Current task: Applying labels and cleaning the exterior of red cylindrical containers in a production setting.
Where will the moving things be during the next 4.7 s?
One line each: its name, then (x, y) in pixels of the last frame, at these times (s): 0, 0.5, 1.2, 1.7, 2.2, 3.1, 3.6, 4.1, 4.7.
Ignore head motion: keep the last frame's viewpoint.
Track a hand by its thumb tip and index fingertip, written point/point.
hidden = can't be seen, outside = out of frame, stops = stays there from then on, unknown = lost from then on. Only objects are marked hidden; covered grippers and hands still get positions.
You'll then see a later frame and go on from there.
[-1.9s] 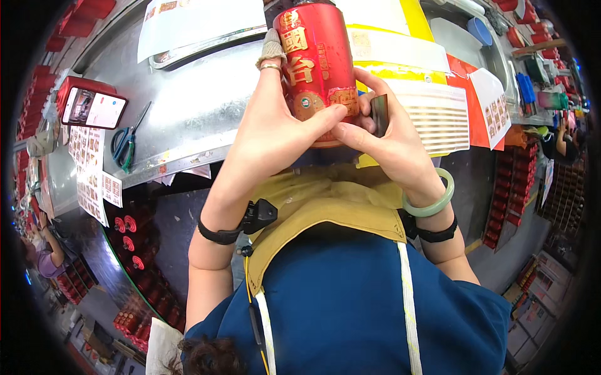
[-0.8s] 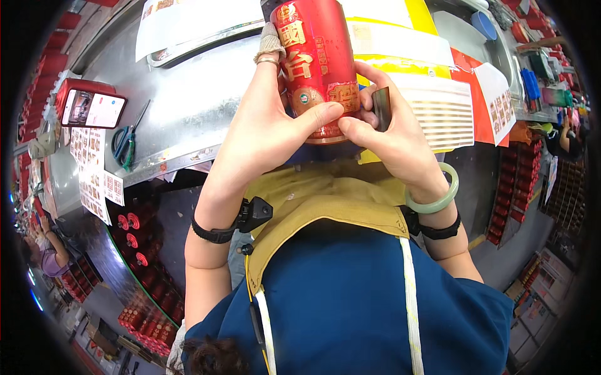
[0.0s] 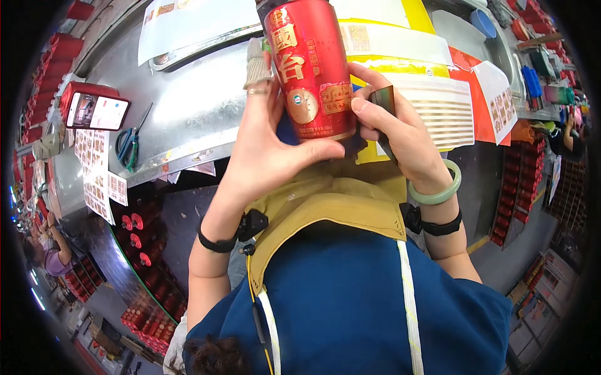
dark flat scraper: (383, 105) (375, 109) (375, 109) (376, 107) (381, 108) hidden hidden hidden (325, 134)
left hand: (339, 147)/(285, 54) (319, 138)/(316, 121) (317, 136)/(319, 124) (318, 136)/(319, 123) (329, 133)/(325, 104) (351, 116)/(290, 57) (339, 116)/(283, 60) (328, 129)/(280, 71) (326, 134)/(288, 82)
right hand: (354, 103)/(348, 72) (335, 128)/(342, 67) (335, 131)/(343, 69) (338, 130)/(346, 72) (350, 104)/(347, 73) (381, 44)/(353, 30) (344, 91)/(324, 79) (344, 130)/(324, 129) (346, 146)/(325, 155)

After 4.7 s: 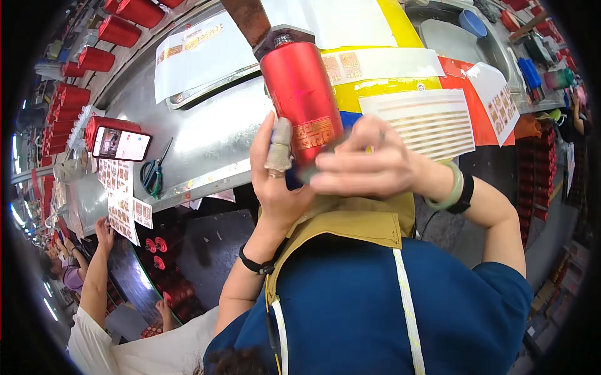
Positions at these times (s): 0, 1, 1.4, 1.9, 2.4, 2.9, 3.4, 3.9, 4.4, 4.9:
dark flat scraper: (319, 161) (317, 106) (361, 73) (359, 136) (356, 134) (374, 117) (363, 110) stops
left hand: (325, 161)/(285, 119) (320, 151)/(276, 110) (322, 156)/(266, 110) (290, 142)/(274, 100) (296, 139)/(277, 101) (291, 138)/(276, 107) (271, 131)/(269, 105) (290, 135)/(272, 106) stops
right hand: (340, 170)/(320, 180) (333, 110)/(316, 103) (365, 74)/(362, 60) (326, 178)/(339, 90) (316, 164)/(335, 95) (335, 130)/(342, 88) (326, 129)/(328, 88) (326, 129)/(335, 89) (326, 129)/(335, 89) (320, 137)/(329, 86)

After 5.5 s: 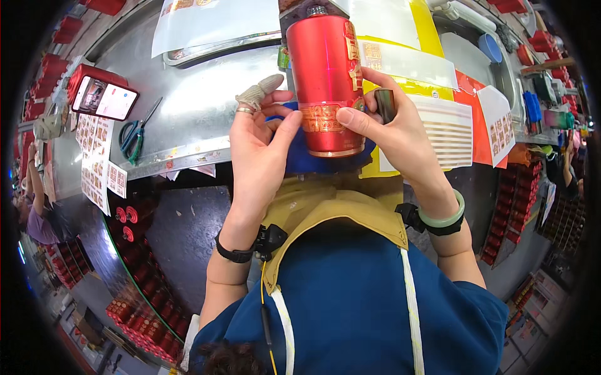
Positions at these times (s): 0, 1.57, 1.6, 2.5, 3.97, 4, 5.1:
dark flat scraper: (385, 104) (388, 102) (388, 102) hidden (372, 91) stops
left hand: (301, 114)/(279, 81) (334, 130)/(311, 81) (346, 145)/(322, 88) (333, 145)/(299, 96) (318, 141)/(296, 76) (318, 140)/(297, 76) (331, 136)/(299, 76)
right hand: (338, 115)/(356, 73) (353, 113)/(358, 82) (353, 113)/(358, 82) (356, 127)/(326, 107) (328, 121)/(355, 41) (328, 121)/(355, 42) (331, 116)/(352, 42)

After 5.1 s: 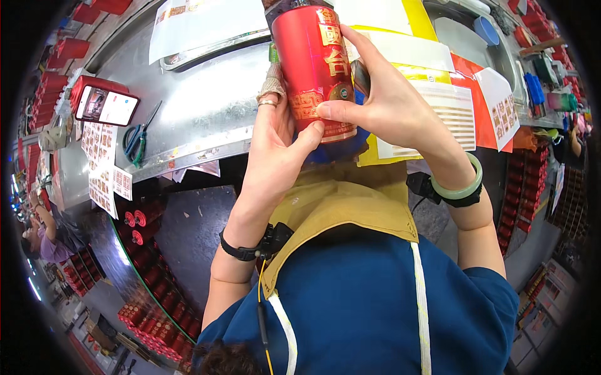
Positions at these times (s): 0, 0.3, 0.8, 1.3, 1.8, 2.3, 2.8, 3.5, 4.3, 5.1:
dark flat scraper: (361, 78) (361, 79) (404, 87) (411, 95) (381, 73) (356, 20) (374, 37) (329, 54) (329, 82) (378, 62)
left hand: (322, 124)/(288, 69) (330, 147)/(319, 109) (310, 130)/(305, 106) (334, 137)/(345, 118) (326, 135)/(315, 108) (328, 130)/(288, 85) (341, 135)/(329, 94) (329, 133)/(285, 80) (323, 130)/(277, 77) (334, 134)/(288, 84)
right hand: (322, 105)/(337, 31) (323, 103)/(338, 26) (384, 45)/(357, 39) (403, 54)/(370, 48) (373, 65)/(374, 34) (367, 32)/(353, 9) (380, 50)/(375, 21) (361, 66)/(348, 52) (351, 83)/(334, 76) (389, 57)/(391, 37)

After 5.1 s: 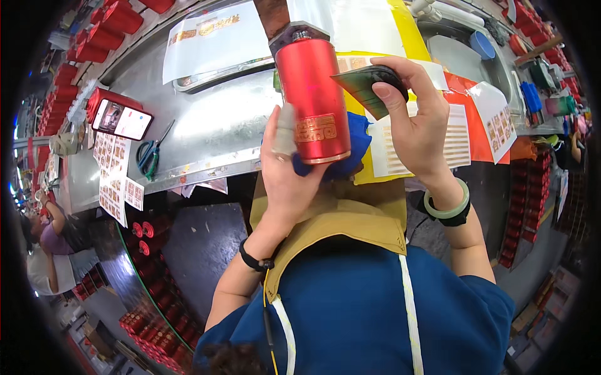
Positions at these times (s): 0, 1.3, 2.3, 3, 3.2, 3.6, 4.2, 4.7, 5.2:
dark flat scraper: (368, 88) (372, 96) (317, 122) (315, 79) (303, 143) (369, 50) (397, 70) (388, 77) (353, 91)
left hand: (332, 154)/(290, 108) (316, 159)/(289, 126) (342, 152)/(289, 108) (341, 151)/(289, 106) (342, 152)/(294, 107) (326, 156)/(296, 116) (330, 153)/(318, 111) (331, 156)/(321, 111) (326, 153)/(299, 109)
right hand: (378, 83)/(379, 64) (379, 95)/(376, 77) (329, 122)/(316, 110) (335, 90)/(317, 76) (322, 141)/(303, 134) (371, 50)/(368, 33) (399, 66)/(402, 49) (393, 73)/(393, 55) (366, 93)/(354, 84)

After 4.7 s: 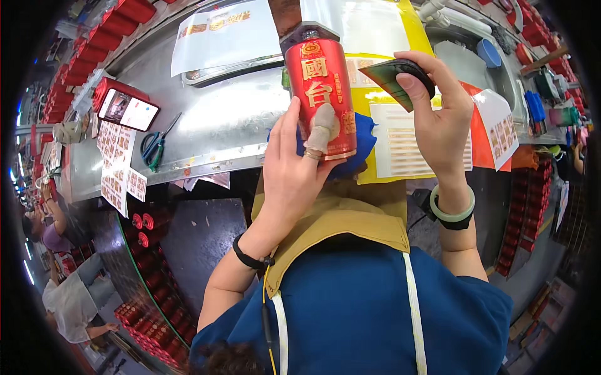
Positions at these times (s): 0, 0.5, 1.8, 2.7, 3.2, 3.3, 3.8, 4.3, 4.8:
dark flat scraper: (394, 80) (359, 92) (330, 91) (370, 82) (380, 135) (403, 120) (391, 132) (385, 135) (380, 138)
left hand: (334, 155)/(327, 111) (330, 152)/(305, 107) (324, 152)/(292, 109) (329, 150)/(292, 99) (330, 166)/(284, 107) (336, 172)/(284, 102) (314, 146)/(293, 98) (311, 137)/(295, 94) (309, 138)/(300, 106)
right hand: (399, 76)/(400, 59) (372, 95)/(361, 85) (355, 97)/(341, 92) (374, 87)/(370, 75) (382, 139)/(385, 123) (410, 118)/(414, 102) (399, 127)/(399, 111) (397, 127)/(390, 112) (391, 129)/(383, 112)

